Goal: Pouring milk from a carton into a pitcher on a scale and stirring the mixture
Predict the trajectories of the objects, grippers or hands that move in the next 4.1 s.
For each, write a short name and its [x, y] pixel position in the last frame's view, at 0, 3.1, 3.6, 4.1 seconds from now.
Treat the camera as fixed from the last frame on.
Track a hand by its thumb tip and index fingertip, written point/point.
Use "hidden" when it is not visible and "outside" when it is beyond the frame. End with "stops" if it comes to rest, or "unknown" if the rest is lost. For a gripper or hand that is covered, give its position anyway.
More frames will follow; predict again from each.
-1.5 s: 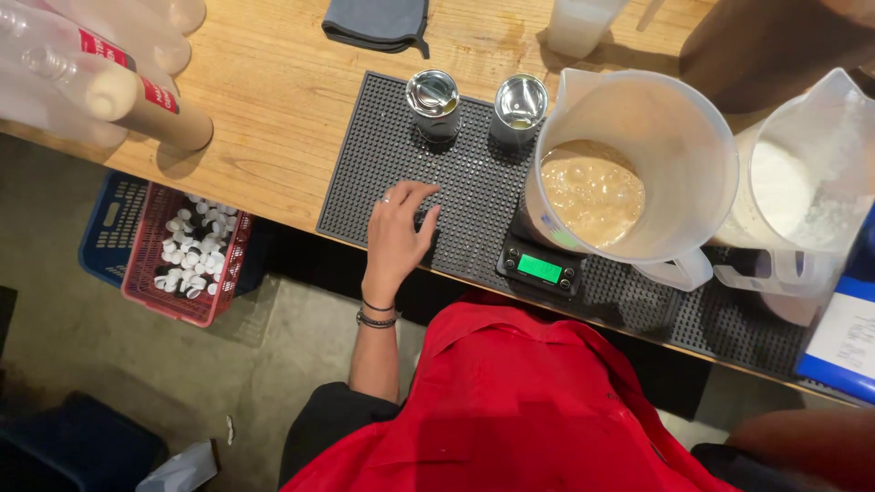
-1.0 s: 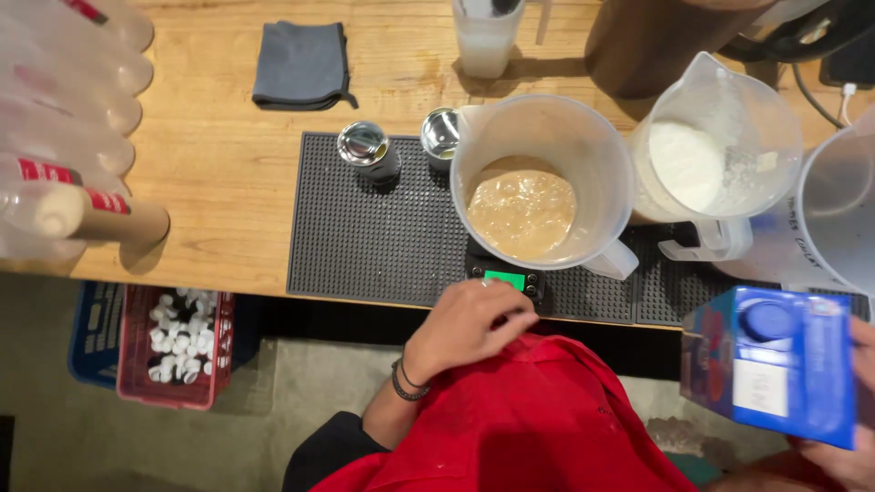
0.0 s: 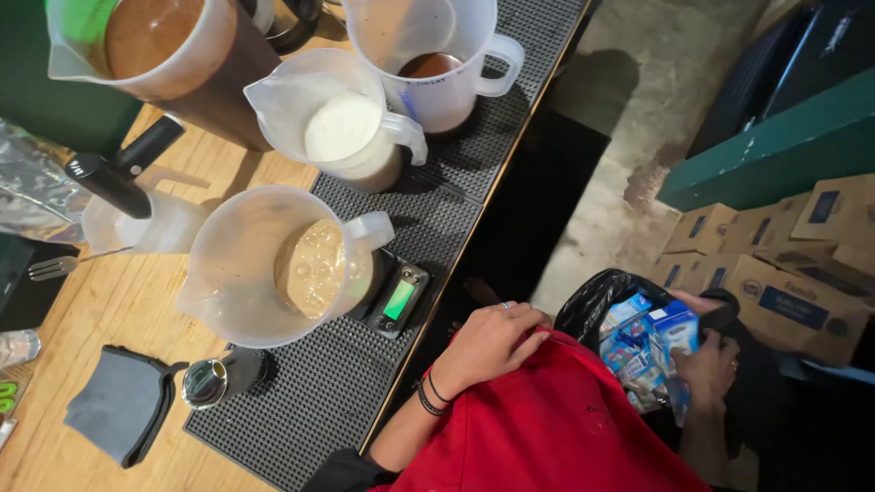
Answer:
blue milk carton: hidden [592, 71] [598, 104] [562, 153]
left hand: [543, 332]/[541, 330] outside [441, 471]/[446, 476] [451, 403]/[461, 405]
right hand: [673, 347]/[704, 326] [626, 45]/[622, 25] [627, 86]/[631, 55] [585, 155]/[581, 93]

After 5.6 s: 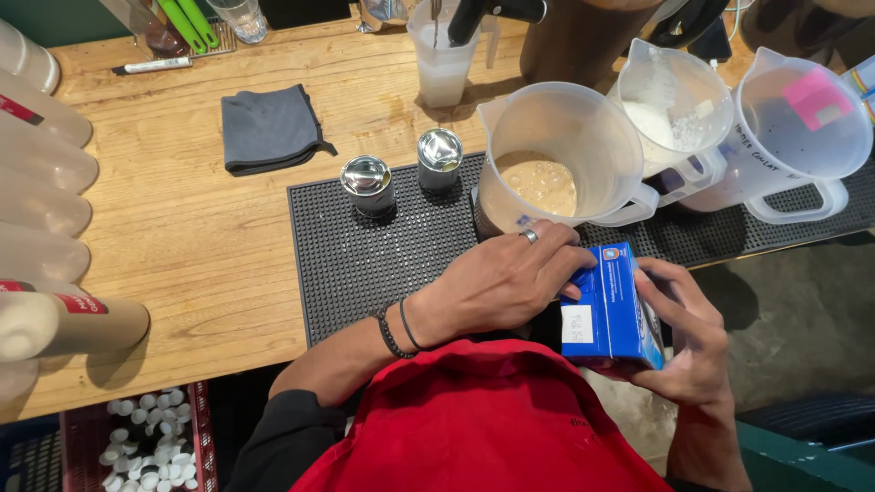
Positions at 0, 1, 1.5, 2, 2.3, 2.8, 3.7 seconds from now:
blue milk carton: [611, 312] [577, 342] [566, 295] [570, 301] [604, 290] [622, 280] [711, 195]
blue screw cap: hidden hidden [513, 259] [531, 257] [541, 256] hidden hidden
left hand: [585, 281]/[587, 256] [541, 355]/[522, 295] [539, 282]/[480, 268] [549, 269]/[513, 252] [569, 247]/[522, 257] [590, 273]/[576, 231] [469, 268]/[462, 252]
right hand: [615, 365]/[639, 275] [587, 387]/[588, 301] [554, 342]/[580, 276] [572, 355]/[593, 277] [591, 341]/[615, 268] [613, 331]/[631, 261] [734, 257]/[709, 158]

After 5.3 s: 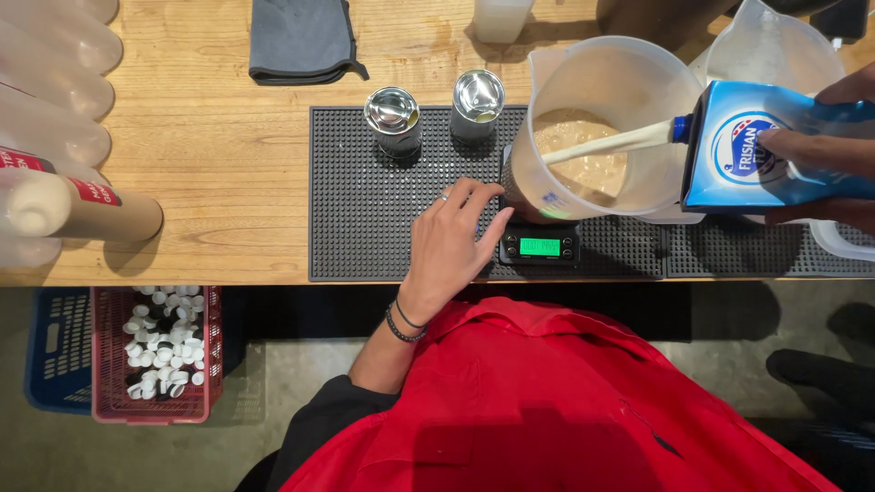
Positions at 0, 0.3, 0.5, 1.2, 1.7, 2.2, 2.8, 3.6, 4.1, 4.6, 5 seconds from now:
blue milk carton: hidden [781, 149] [781, 150] [757, 174] [753, 158] [746, 161] [736, 164] [742, 149] [739, 141] [730, 139] [742, 139]
left hand: [507, 213]/[501, 196] [511, 209]/[500, 194] [511, 209]/[502, 192] [513, 213]/[504, 197] [515, 219]/[505, 203] [514, 221]/[504, 205] [512, 223]/[502, 207] [510, 225]/[501, 209] [495, 234]/[484, 206] [476, 235]/[468, 222] [484, 228]/[471, 214]

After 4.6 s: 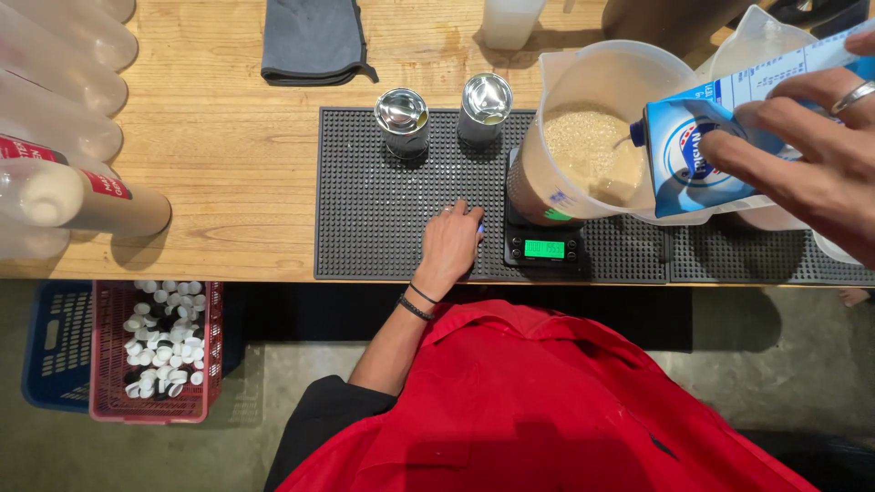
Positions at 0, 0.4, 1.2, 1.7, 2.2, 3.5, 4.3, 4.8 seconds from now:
blue milk carton: [738, 137] [750, 136] [789, 154] [763, 155] [761, 141] [786, 137] [744, 231] [776, 296]
blue screw cap: [481, 230] [482, 222] [535, 175] [541, 179] [539, 180] [550, 179] [644, 182] [713, 239]
left hand: [482, 235]/[474, 222] [490, 228]/[478, 213] [542, 186]/[533, 159] [550, 191]/[540, 163] [547, 193]/[535, 164] [559, 193]/[549, 164] [650, 199]/[663, 164] [714, 252]/[729, 221]
right hand: [745, 174]/[719, 146] [752, 156]/[732, 139] [791, 211]/[773, 137] [761, 211]/[743, 147] [763, 202]/[742, 128] [780, 199]/[769, 126] [732, 283]/[739, 224] [744, 347]/[782, 291]

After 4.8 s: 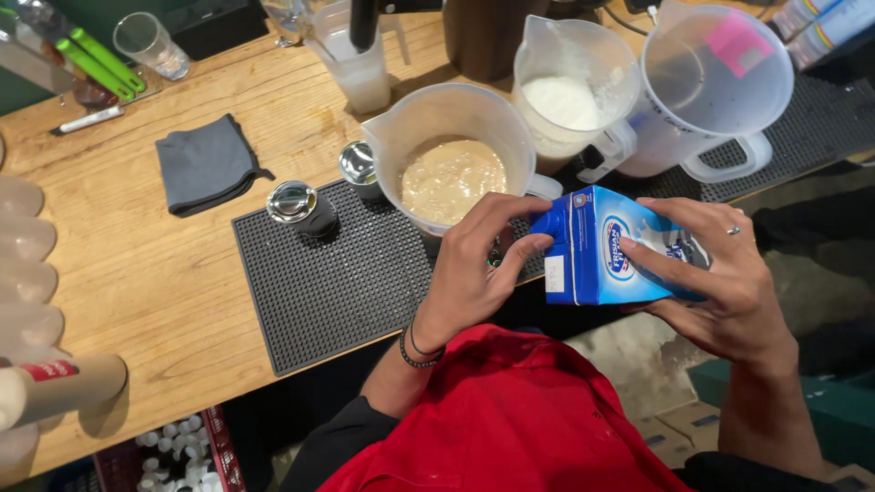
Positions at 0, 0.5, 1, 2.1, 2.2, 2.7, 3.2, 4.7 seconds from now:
blue milk carton: [626, 249] [660, 355] [631, 446] hidden hidden hidden hidden hidden
blue milk carton: [834, 33] [834, 33] [834, 33] [834, 33] [834, 33] [834, 33] [833, 189] [362, 308]
blue screw cap: [540, 225] [613, 355] [642, 407] hidden hidden hidden hidden hidden
left hand: [546, 236]/[546, 207] [603, 315]/[684, 333] [631, 377]/[644, 381] [585, 265]/[583, 271] [604, 258]/[603, 262] [673, 247]/[662, 249] [656, 272]/[639, 266] [339, 376]/[270, 361]
right hand: [624, 302]/[626, 243] [675, 397]/[653, 354] [625, 443]/[646, 435] [832, 101]/[822, 132] [836, 80]/[824, 126] [843, 12]/[829, 10] [787, 115]/[764, 82] [361, 344]/[348, 296]

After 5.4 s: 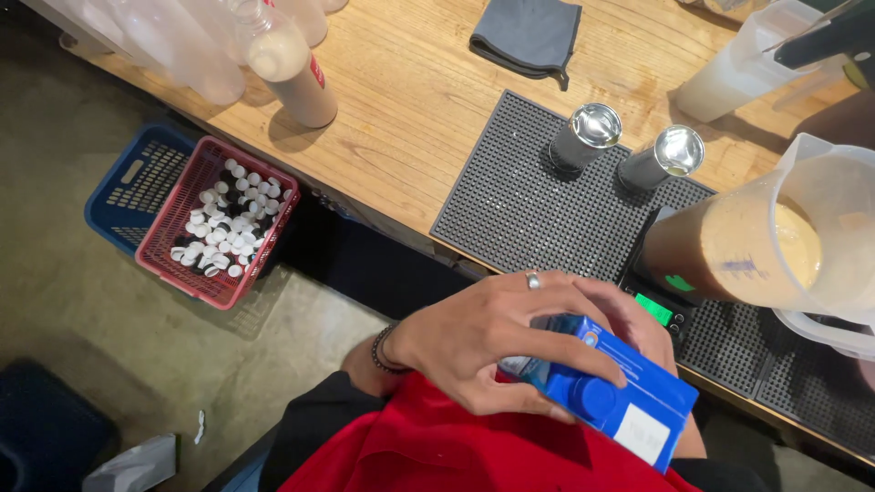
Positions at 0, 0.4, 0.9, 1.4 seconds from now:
blue milk carton: [602, 385] [592, 336] [583, 315] [610, 325]
left hand: [571, 423]/[614, 383] [552, 330]/[571, 314] [590, 297]/[546, 261] [603, 286]/[619, 256]
right hand: [594, 324]/[595, 253] [609, 370]/[596, 298] [586, 378]/[615, 299] [593, 382]/[640, 318]

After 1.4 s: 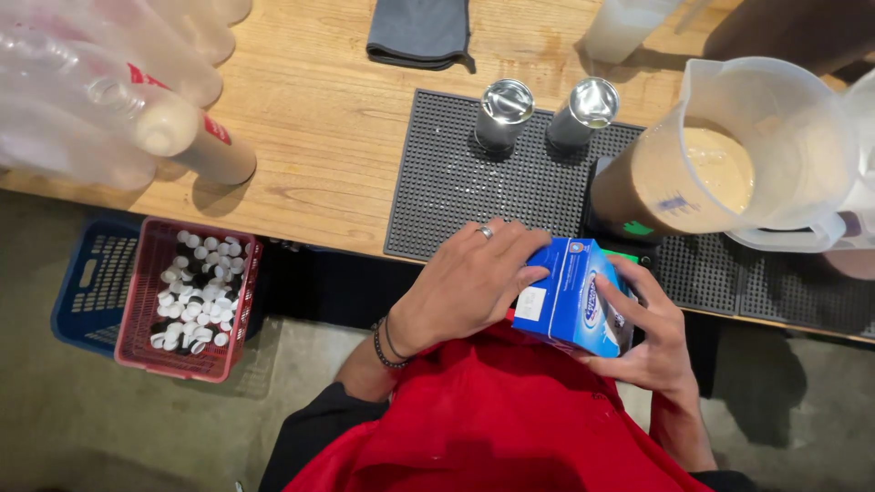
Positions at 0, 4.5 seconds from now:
blue milk carton: [574, 298] [858, 189]
left hand: [546, 272]/[554, 236] [661, 228]/[641, 207]
right hand: [576, 357]/[598, 285] outside/[853, 159]

